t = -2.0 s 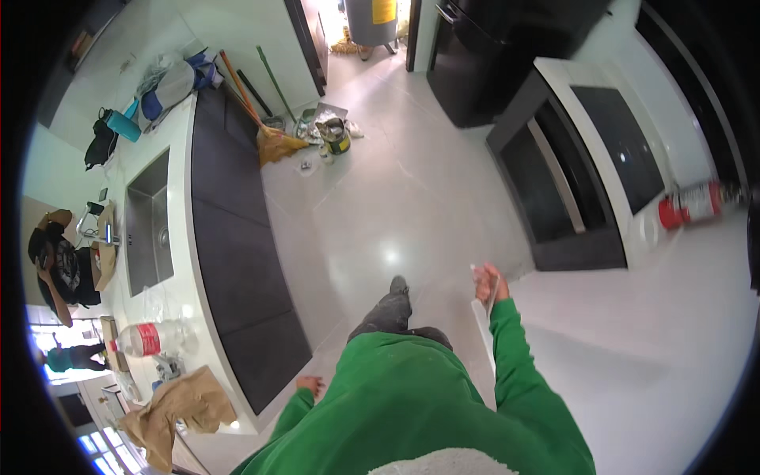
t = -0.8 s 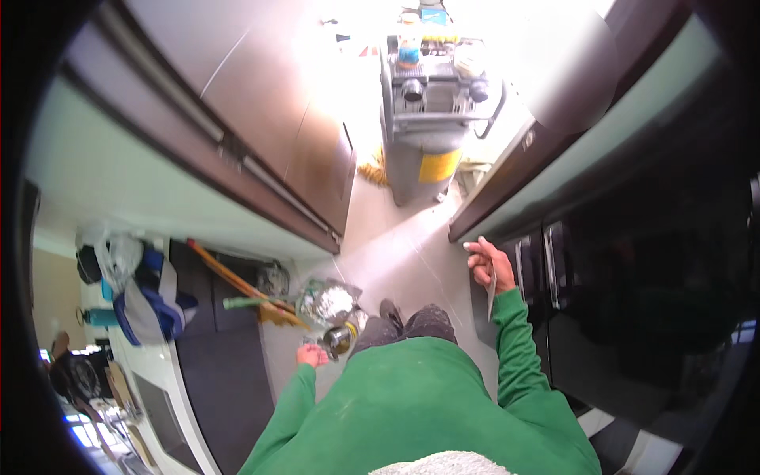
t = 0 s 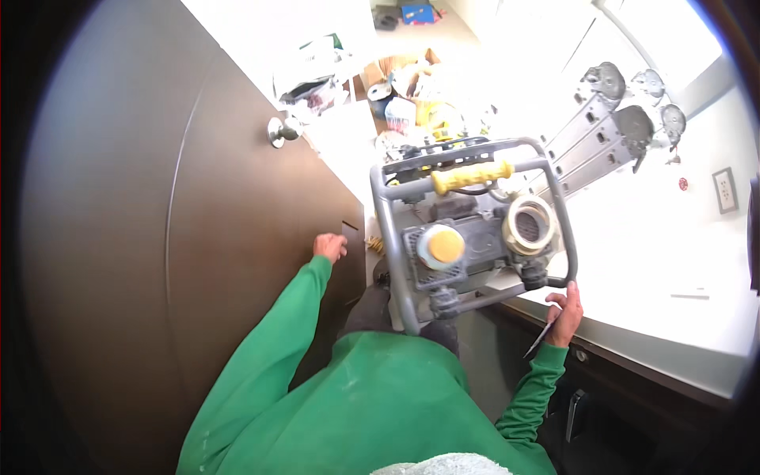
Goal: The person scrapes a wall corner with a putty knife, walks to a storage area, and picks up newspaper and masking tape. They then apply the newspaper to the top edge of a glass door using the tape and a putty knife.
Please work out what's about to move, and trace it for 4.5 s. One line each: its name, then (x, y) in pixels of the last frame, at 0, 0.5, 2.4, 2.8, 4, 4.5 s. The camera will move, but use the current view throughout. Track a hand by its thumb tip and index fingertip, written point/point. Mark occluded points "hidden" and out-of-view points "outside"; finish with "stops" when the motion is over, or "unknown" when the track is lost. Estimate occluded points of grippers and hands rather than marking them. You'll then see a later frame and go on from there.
metal putty knife: (538, 340) (541, 338) (485, 40) (470, 60) (438, 82) (433, 80)
newspaper sheet with a photo: hidden (314, 63) (310, 64) (307, 44) (312, 67) (312, 68)
stack of newspaper sheets: hidden hidden (287, 76) (303, 48) (286, 70) (285, 71)
left hand: (343, 240)/(344, 247) (330, 219)/(330, 227) (311, 80)/(313, 82) (286, 52)/(290, 51) (311, 96)/(314, 101) (321, 103)/(320, 111)
right hand: (573, 285)/(570, 278) (575, 282)/(568, 280) (485, 43)/(494, 57) (460, 58)/(465, 70) (432, 72)/(435, 84) (425, 74)/(428, 88)

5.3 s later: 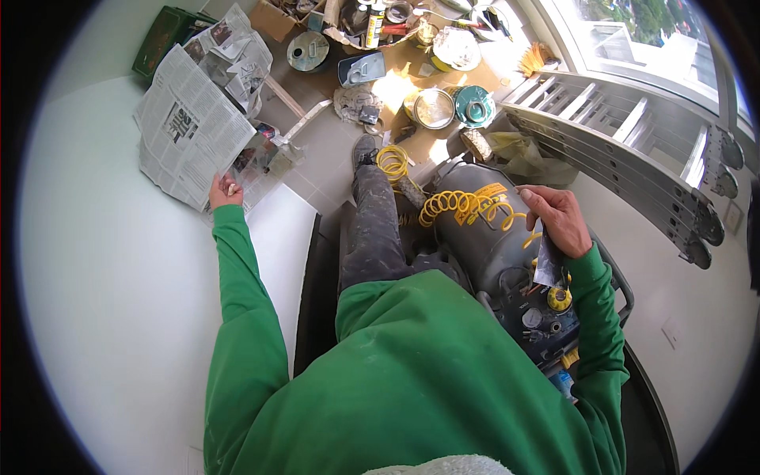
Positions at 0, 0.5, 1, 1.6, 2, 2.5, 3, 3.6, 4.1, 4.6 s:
metal putty knife: (546, 264) (561, 318) (555, 328) (544, 316) (313, 220) (250, 180) (272, 177) (289, 163) (376, 87) (586, 139)
newspaper sheet with a photo: (190, 125) (189, 127) (186, 120) (152, 128) (134, 133) (144, 110) (166, 107) (202, 129) (261, 82) (488, 64)
stack of newspaper sheets: (160, 166) (157, 166) (156, 164) (155, 166) (97, 187) (110, 172) (183, 165) (183, 197) (201, 157) (200, 138)
left hand: (215, 174)/(222, 173) (210, 180)/(219, 180) (194, 177)/(196, 180) (134, 176)/(140, 179) (133, 164)/(134, 184) (141, 181)/(147, 190) (192, 195)/(198, 196) (193, 217)/(196, 210) (216, 207)/(218, 201) (224, 196)/(229, 193)
right hand: (527, 192)/(518, 195) (551, 239)/(537, 237) (552, 257)/(538, 253) (529, 243)/(516, 239) (249, 179)/(258, 138) (212, 143)/(219, 139) (238, 143)/(240, 119) (274, 133)/(267, 98) (363, 38)/(358, 33) (592, 71)/(586, 58)

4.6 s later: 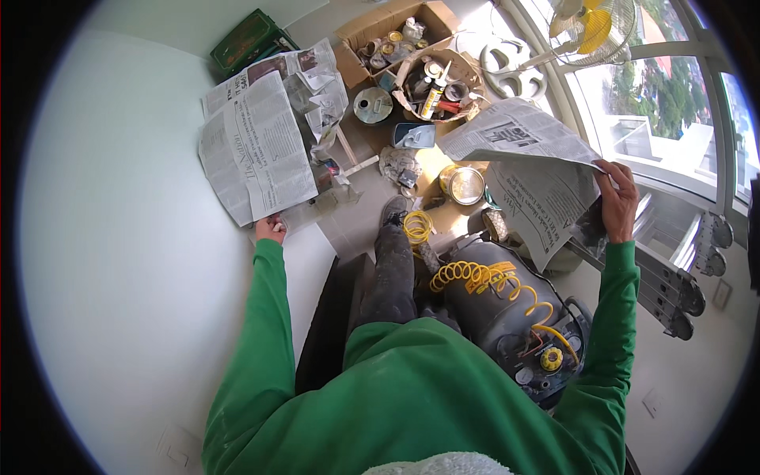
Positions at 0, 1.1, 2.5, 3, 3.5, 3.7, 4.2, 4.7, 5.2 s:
metal putty knife: (590, 226) (516, 235) outside (567, 448) (554, 417) (558, 429) (578, 468) (597, 463) (614, 408)
newspaper sheet with a photo: (528, 160) (465, 142) (625, 407) (652, 382) (677, 355) (670, 369) (654, 423) (544, 429) (346, 238)
narrow masking tape roll: hidden hidden hidden (587, 421) (589, 405) (593, 417) (618, 451) (629, 430) (263, 168)
left hand: (266, 210)/(271, 208) (256, 166)/(249, 171) (726, 274)/(710, 265) unknown
right hand: (602, 174)/(600, 163) (519, 179)/(516, 170) outside (593, 436)/(601, 430) (573, 404)/(582, 396) (579, 415)/(586, 408) (606, 451)/(614, 441) (619, 435)/(646, 416) (633, 367)/(633, 356)

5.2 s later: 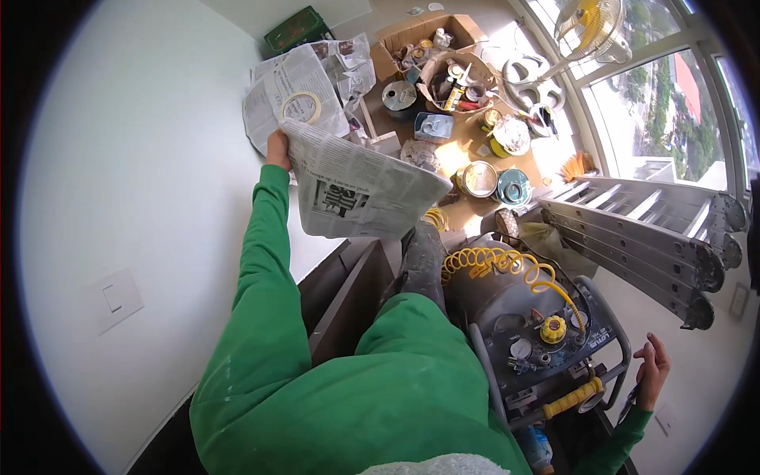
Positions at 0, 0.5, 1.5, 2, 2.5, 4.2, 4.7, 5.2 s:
metal putty knife: (629, 401) (617, 430) (578, 450) (566, 458) (563, 449) (436, 434) (430, 444) (417, 445)
newspaper sheet with a photo: (353, 188) (335, 188) (418, 269) (415, 264) (393, 236) hidden hidden (606, 466)
wide masking tape roll: (591, 400) (591, 400) (591, 400) (591, 400) (591, 400) (461, 429) (455, 437) (436, 446)
left hand: (286, 124)/(297, 122) (296, 145)/(307, 150) (436, 308)/(411, 289) (411, 282)/(403, 280) (373, 209)/(369, 218) unknown
right hand: (651, 345)/(650, 336) (645, 389)/(644, 384) (606, 425)/(608, 419) (595, 430)/(598, 425) (587, 422)/(593, 414) (458, 430)/(454, 426) (451, 438)/(447, 435) (433, 447)/(431, 443)

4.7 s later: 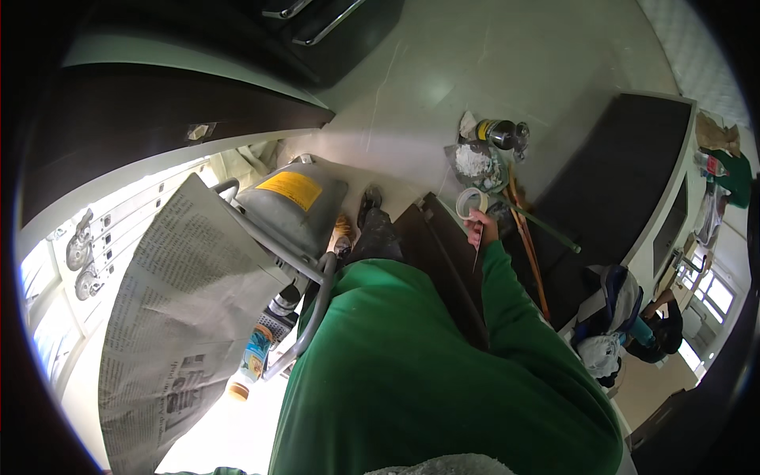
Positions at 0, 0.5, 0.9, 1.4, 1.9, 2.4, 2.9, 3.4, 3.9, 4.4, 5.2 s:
metal putty knife: (477, 252) (487, 262) (503, 242) (517, 237) (597, 144) (652, 98) (651, 83) (640, 76) (662, 91) (664, 97) (688, 59)
newspaper sheet with a photo: hidden (121, 261) (143, 227) (268, 133) (532, 3) (642, 48) (669, 87) (641, 88) (663, 139) (679, 113) (693, 52)
wide masking tape roll: (471, 203) (494, 226) (513, 205) (529, 197) (618, 106) (664, 89) (665, 91) (661, 105) (674, 126) (671, 102) (689, 54)
right hand: (473, 210)/(470, 215) (496, 229)/(489, 233) (515, 210)/(508, 212) (528, 208)/(524, 210) (627, 127)/(606, 111) (663, 91)/(659, 91) (659, 82)/(662, 97) (655, 97)/(664, 115) (679, 121)/(670, 123) (673, 104)/(667, 108) (691, 56)/(689, 57)

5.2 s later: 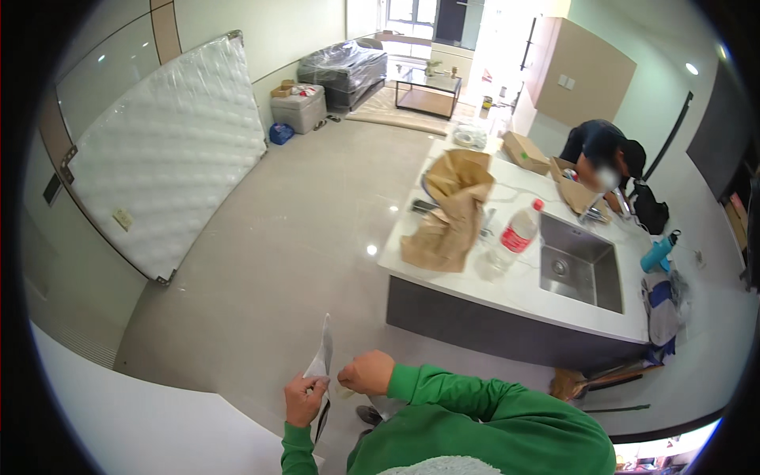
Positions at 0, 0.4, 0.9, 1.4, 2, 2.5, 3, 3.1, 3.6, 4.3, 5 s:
metal putty knife: (382, 404) (292, 308) (300, 174) (366, 119) (374, 87) (417, 72) (449, 71) (455, 73) (485, 72) (507, 72) (509, 66)
newspaper sheet with a photo: (321, 374) (263, 291) (242, 181) (327, 116) (372, 65) (408, 72) (452, 72) (460, 73) (488, 74) (514, 74) (518, 67)
wide masking tape roll: (346, 387) (269, 283) (292, 154) (373, 107) (379, 80) (422, 68) (453, 68) (459, 70) (489, 70) (508, 70) (509, 64)
left hand: (325, 382)/(324, 382) (251, 290)/(251, 286) (222, 187)/(221, 183) (316, 120)/(318, 120) (367, 67)/(372, 65) (406, 53)/(409, 56) (394, 103)/(394, 104) (390, 109)/(390, 109) (454, 84)/(454, 85) (464, 98)/(462, 99) (492, 71)/(492, 72)
right hand: (346, 383)/(350, 381) (267, 283)/(269, 285) (292, 151)/(295, 152) (375, 104)/(380, 105) (381, 77)/(386, 78) (425, 65)/(429, 67) (456, 67)/(459, 69) (461, 69)/(464, 71) (491, 68)/(493, 70) (510, 68)/(511, 70) (510, 63)/(511, 65)

